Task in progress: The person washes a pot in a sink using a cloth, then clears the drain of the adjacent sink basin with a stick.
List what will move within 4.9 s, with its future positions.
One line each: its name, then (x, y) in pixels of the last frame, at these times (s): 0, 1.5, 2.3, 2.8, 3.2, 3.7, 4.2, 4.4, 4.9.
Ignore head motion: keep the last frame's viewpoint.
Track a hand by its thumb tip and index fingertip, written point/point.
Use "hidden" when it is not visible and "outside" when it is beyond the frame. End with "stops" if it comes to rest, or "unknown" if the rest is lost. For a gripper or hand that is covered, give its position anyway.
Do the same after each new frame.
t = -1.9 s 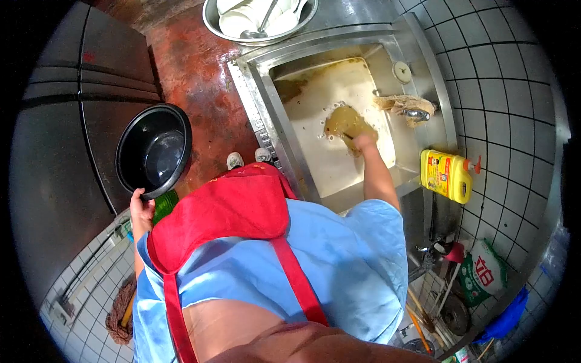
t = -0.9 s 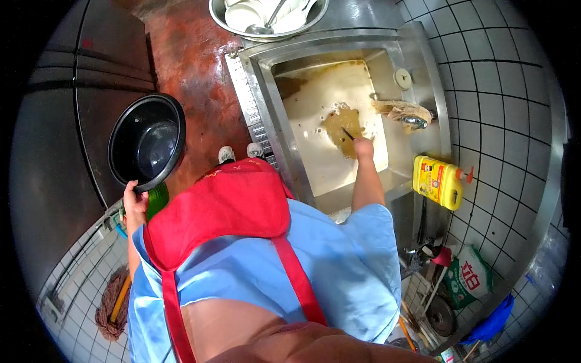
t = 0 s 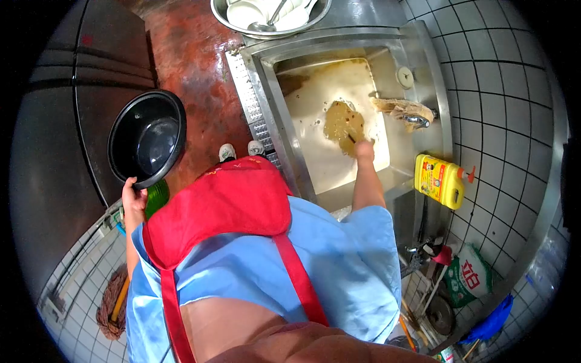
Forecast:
thin dark stick: (352, 139) (351, 140) (352, 132) (353, 138) (354, 135) (347, 142) (348, 136) (344, 135) (346, 127)
right hand: (355, 145)/(356, 146) (358, 144)/(358, 145) (358, 141)/(358, 143) (357, 141)/(360, 144) (355, 143)/(356, 146) (356, 141)/(358, 144) (354, 140)/(356, 141) (352, 138)/(353, 138) (354, 131)/(355, 130)

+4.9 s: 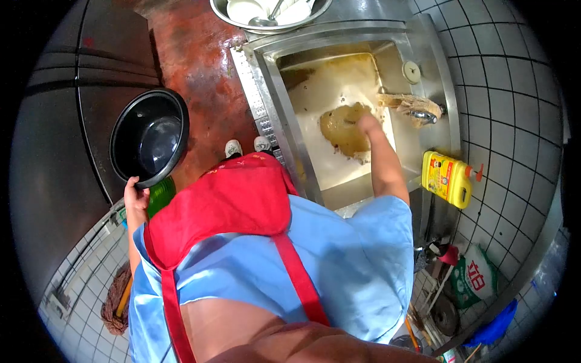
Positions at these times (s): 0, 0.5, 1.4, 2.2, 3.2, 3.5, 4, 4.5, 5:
thin dark stick: (352, 123) (352, 120) (360, 129) (373, 119) (360, 118) (357, 126) (352, 131) (358, 123) (356, 129)
right hand: (360, 127)/(361, 126) (359, 126)/(362, 124) (366, 130)/(365, 128) (387, 125)/(387, 123) (375, 119)/(374, 119) (363, 127)/(362, 129) (361, 128)/(362, 128) (364, 134)/(366, 133) (360, 132)/(362, 130)

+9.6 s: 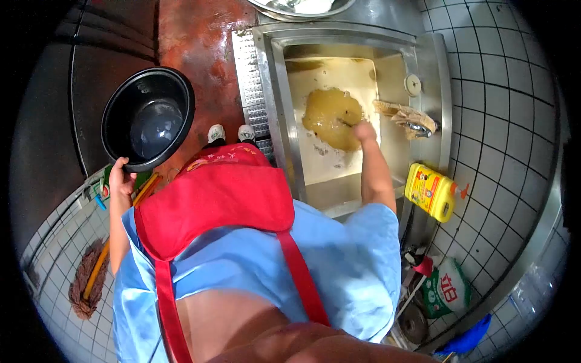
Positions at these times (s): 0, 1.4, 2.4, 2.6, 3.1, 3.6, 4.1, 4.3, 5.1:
left hand: (127, 160)/(126, 159) (126, 156)/(126, 156) (123, 152)/(124, 154) (124, 151)/(125, 153) (123, 152)/(123, 152) (124, 153)/(122, 153) (122, 149)/(122, 149) stops
right hand: (354, 135)/(356, 135) (361, 132)/(362, 132) (360, 129)/(360, 128) (364, 129)/(364, 129) (358, 133)/(359, 133) (358, 133)/(359, 133) (357, 131)/(357, 132) stops

